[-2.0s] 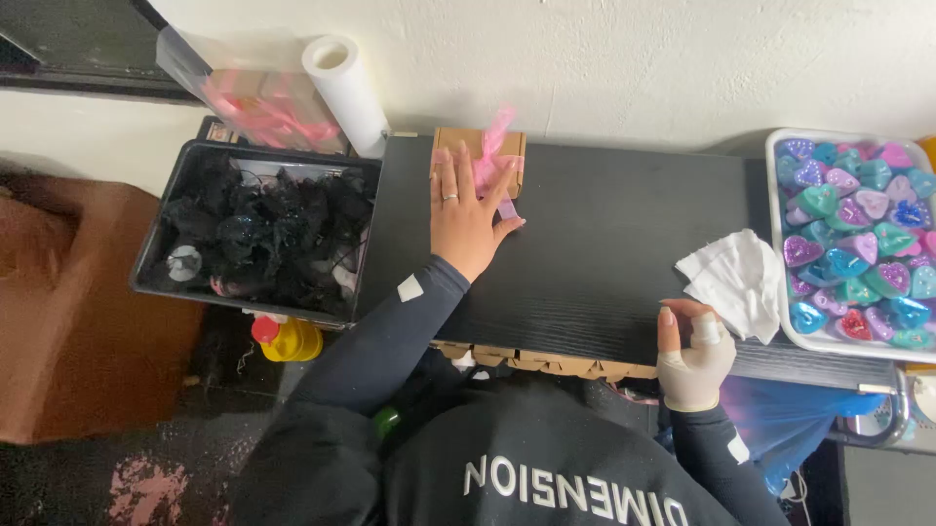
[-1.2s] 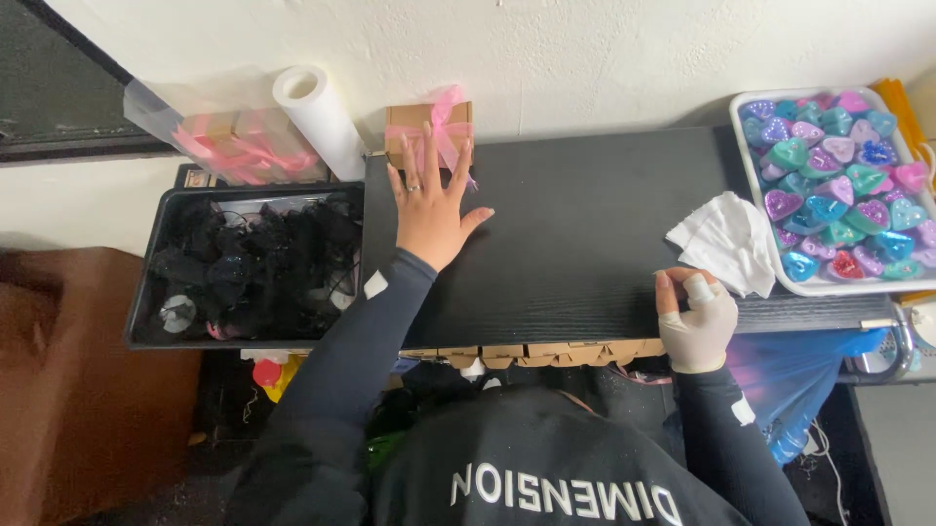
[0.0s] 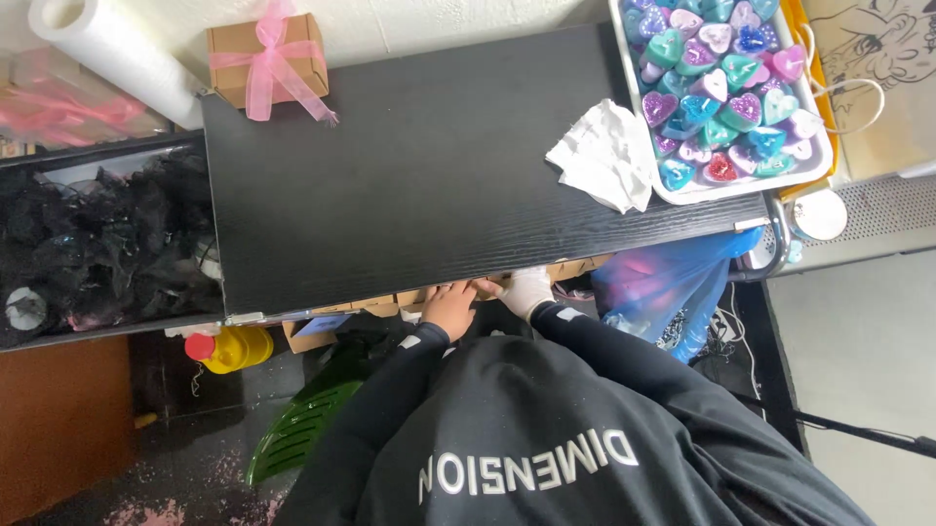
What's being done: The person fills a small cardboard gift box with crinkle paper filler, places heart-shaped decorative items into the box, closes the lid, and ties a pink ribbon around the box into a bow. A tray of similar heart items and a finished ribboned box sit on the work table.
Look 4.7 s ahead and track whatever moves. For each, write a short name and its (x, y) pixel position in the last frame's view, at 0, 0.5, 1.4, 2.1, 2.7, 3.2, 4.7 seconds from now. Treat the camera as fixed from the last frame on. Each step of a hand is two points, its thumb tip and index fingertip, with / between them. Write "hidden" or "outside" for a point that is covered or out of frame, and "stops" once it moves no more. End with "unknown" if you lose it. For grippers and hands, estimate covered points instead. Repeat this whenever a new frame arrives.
open cardboard box: hidden hidden (626, 278) (472, 213) (479, 166) stops
blue plastic bag of crinkle paper: (673, 295) (673, 295) (673, 295) (673, 295) (673, 295) (693, 304) (705, 273)
left hand: (473, 311)/(476, 280) (469, 312)/(474, 278) (477, 346)/(491, 306) (416, 207)/(431, 227) (429, 178)/(373, 133) (562, 341)/(574, 335) (610, 288)/(610, 252)
right hand: (480, 286)/(497, 273) (491, 281)/(503, 281) (690, 350)/(646, 234) (522, 310)/(530, 201) (617, 291)/(688, 286) (626, 339)/(626, 336) (646, 300)/(657, 298)

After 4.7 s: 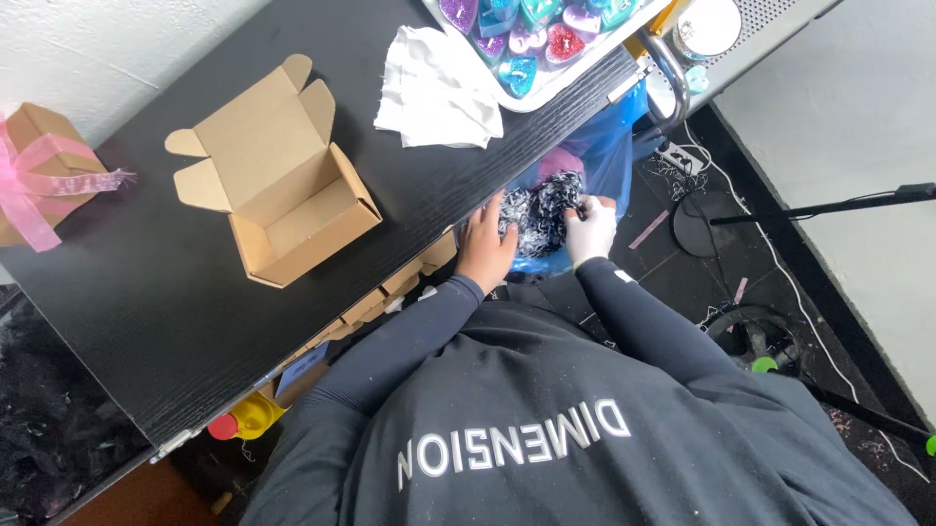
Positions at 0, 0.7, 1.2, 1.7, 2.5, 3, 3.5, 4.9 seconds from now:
bunch of black, white and blue crinkle paper: (547, 209) (516, 207) (534, 193) (550, 182) (666, 141) (603, 175) (490, 210) (576, 174)
left hand: (515, 226)/(500, 189) (517, 239)/(501, 222) (514, 235)/(500, 232) (512, 240)/(503, 207) (481, 234)/(473, 234) (481, 221)/(493, 196) (485, 228)/(491, 212) (492, 229)/(486, 229)
right hand: (569, 211)/(581, 202) (529, 206)/(526, 176) (524, 210)/(526, 191) (532, 205)/(526, 184) (684, 152)/(643, 145) (606, 185)/(587, 177) (495, 232)/(489, 208) (570, 180)/(569, 167)

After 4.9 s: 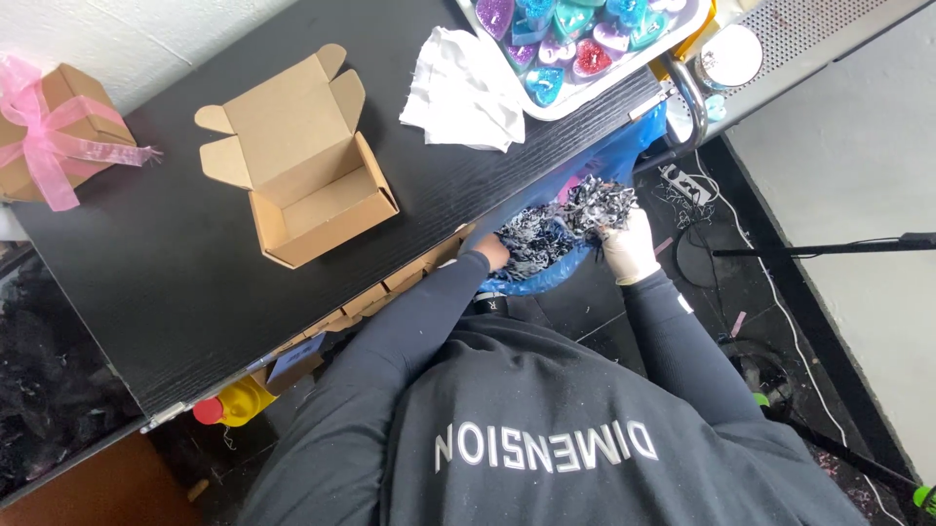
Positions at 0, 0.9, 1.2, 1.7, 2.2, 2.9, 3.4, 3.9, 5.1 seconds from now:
bunch of black, white and blue crinkle paper: (597, 207) (583, 207) (587, 209) (589, 212) (589, 230) (325, 350) (284, 375) hidden (192, 244)
blue plastic bag of crinkle paper: (563, 226) (554, 233) (554, 235) (550, 233) (547, 241) stops
left hand: (505, 248)/(499, 248) (489, 262)/(490, 252) (483, 246)/(491, 240) (490, 244)/(483, 237) (500, 243)/(527, 225) (315, 328)/(329, 273) (277, 350)/(319, 306) (284, 289)/(300, 275) (223, 230)/(161, 207)
right hand: (591, 213)/(591, 200) (579, 218)/(584, 200) (588, 222)/(589, 201) (589, 226)/(588, 207) (577, 231)/(562, 207) (363, 381)/(323, 332) (276, 356)/(212, 348) (319, 313)/(279, 270) (363, 257)/(346, 241)

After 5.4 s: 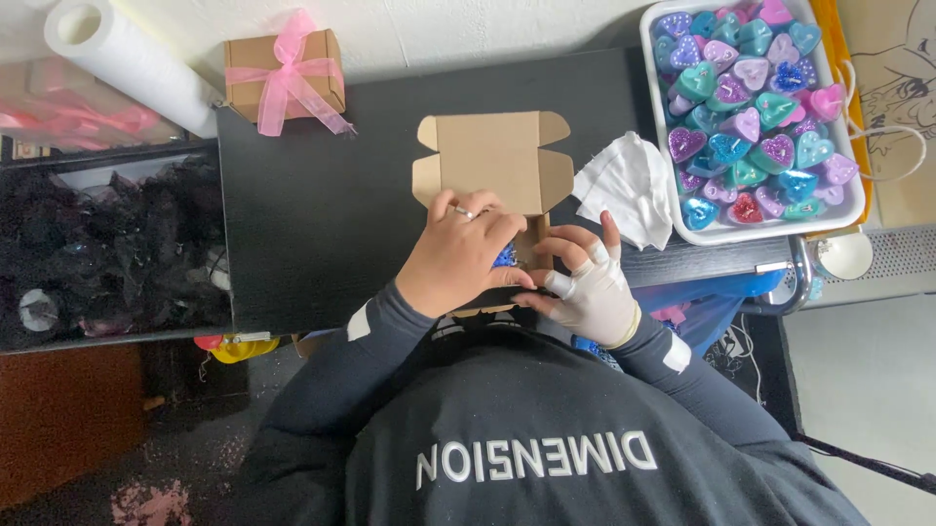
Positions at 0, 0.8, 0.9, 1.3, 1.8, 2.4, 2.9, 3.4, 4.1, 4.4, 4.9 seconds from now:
open cardboard box: (493, 212) (496, 221) (495, 219) (500, 217) (497, 220) (503, 220) (507, 220) (505, 221) (502, 187) stops
bunch of black, white and blue crinkle paper: (505, 254) (497, 257) (497, 256) (508, 255) (503, 259) (504, 257) (507, 258) (505, 257) (505, 221) stops
white wiping cloth: (626, 188) (626, 188) (626, 188) (626, 188) (626, 188) (626, 188) (626, 188) (626, 188) (623, 199) (624, 252) (654, 212)
left hand: (538, 279)/(515, 230) (499, 322)/(492, 261) (498, 321)/(481, 267) (502, 317)/(497, 258) (493, 335)/(490, 278) (492, 330)/(486, 288) (491, 319)/(476, 279) (500, 317)/(493, 279) (519, 274)/(516, 241) (531, 295)/(519, 280) (523, 286)/(516, 271)
right hand: (521, 292)/(530, 272) (511, 331)/(507, 255) (520, 327)/(520, 254) (540, 328)/(539, 263) (532, 328)/(533, 269) (527, 336)/(525, 275) (531, 313)/(555, 269) (530, 324)/(542, 271) (626, 232)/(622, 204) (663, 224)/(662, 207) (663, 159)/(724, 139)

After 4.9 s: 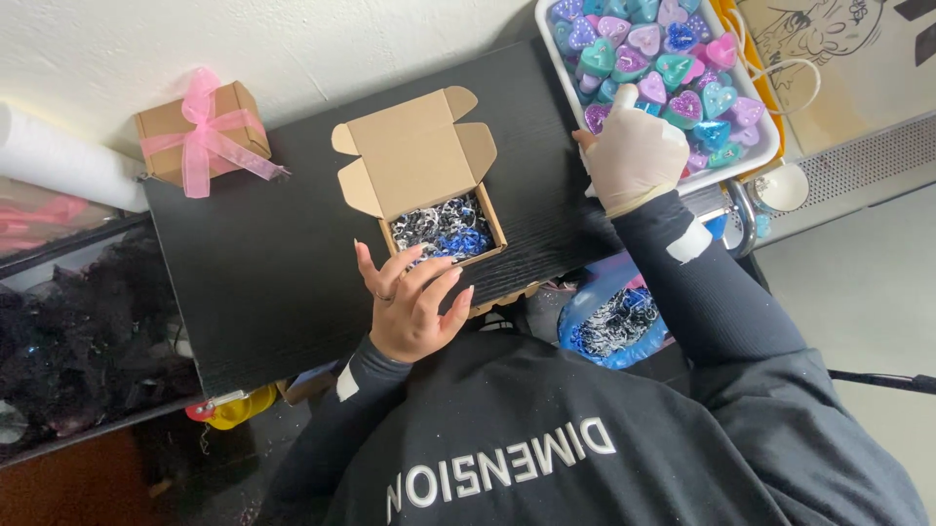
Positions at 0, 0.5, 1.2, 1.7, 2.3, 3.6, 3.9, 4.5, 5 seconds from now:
white wiping cloth: (591, 187) (593, 183) (589, 179) (588, 186) (590, 180) (503, 304) (505, 236) (474, 275) (480, 296)
purple and teal glitter heart: (597, 117) (596, 115) hidden hidden hidden (458, 280) (438, 280) (463, 292) (455, 306)
left hand: (469, 287)/(454, 275) (468, 286)/(456, 271) (469, 286)/(460, 269) (470, 284)/(462, 267) (470, 282)/(465, 265) (475, 297)/(449, 259) (448, 304)/(420, 253) (466, 305)/(435, 250) (477, 321)/(449, 273)
right hand: (578, 136)/(627, 105) (587, 122)/(621, 126) (580, 125)/(609, 124) (593, 125)/(606, 131) (597, 125)/(614, 117) (480, 271)/(465, 269) (508, 220)/(493, 219) (473, 300)/(459, 273) (482, 317)/(472, 303)

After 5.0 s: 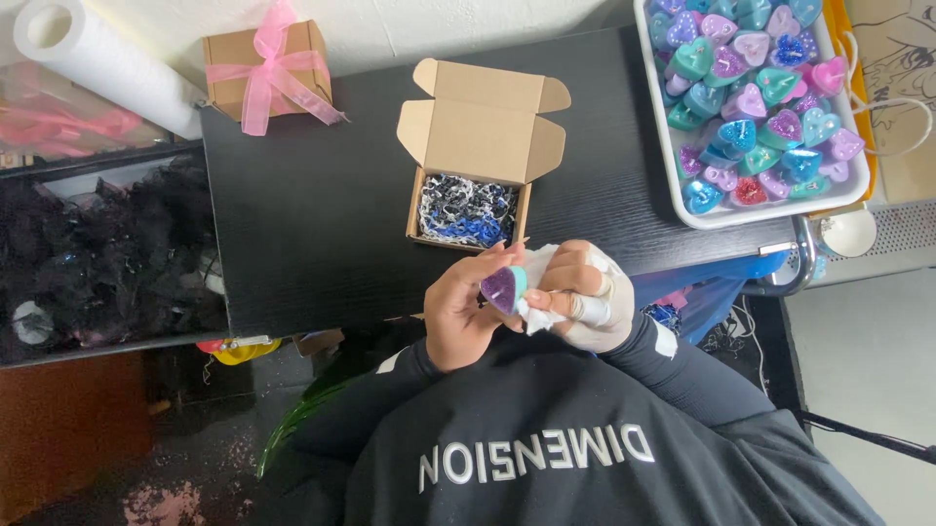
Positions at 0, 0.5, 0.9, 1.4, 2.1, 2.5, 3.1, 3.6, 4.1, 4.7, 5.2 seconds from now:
white wiping cloth: (541, 285) (552, 274) (550, 352) (564, 316) (751, 237) (751, 217) (679, 240) (595, 267) (546, 287) (520, 265) (537, 261)
purple and teal glitter heart: (503, 289) (541, 303) (549, 318) (523, 302) (397, 256) stops
red glitter heart: (749, 190) (749, 190) (749, 190) (749, 190) (749, 190) (755, 190) (767, 189) (562, 245) (491, 266) (509, 299) (520, 296)
left hand: (525, 309)/(506, 255) (553, 323)/(550, 278) (563, 332)/(563, 294) (552, 337)/(543, 278) (423, 274)/(391, 239) (446, 255)/(426, 218) (481, 257)/(474, 241) (509, 283)/(507, 239) (467, 267)/(488, 239) (488, 287)/(481, 228) (496, 285)/(488, 224)
right hand: (531, 305)/(529, 290) (573, 309)/(531, 290) (583, 323)/(531, 323) (565, 305)/(551, 321) (739, 204)/(790, 207) (725, 203)/(771, 208) (732, 205)/(782, 214) (547, 269)/(587, 246) (514, 311)/(534, 251) (542, 302)/(523, 261) (543, 291)/(549, 265)

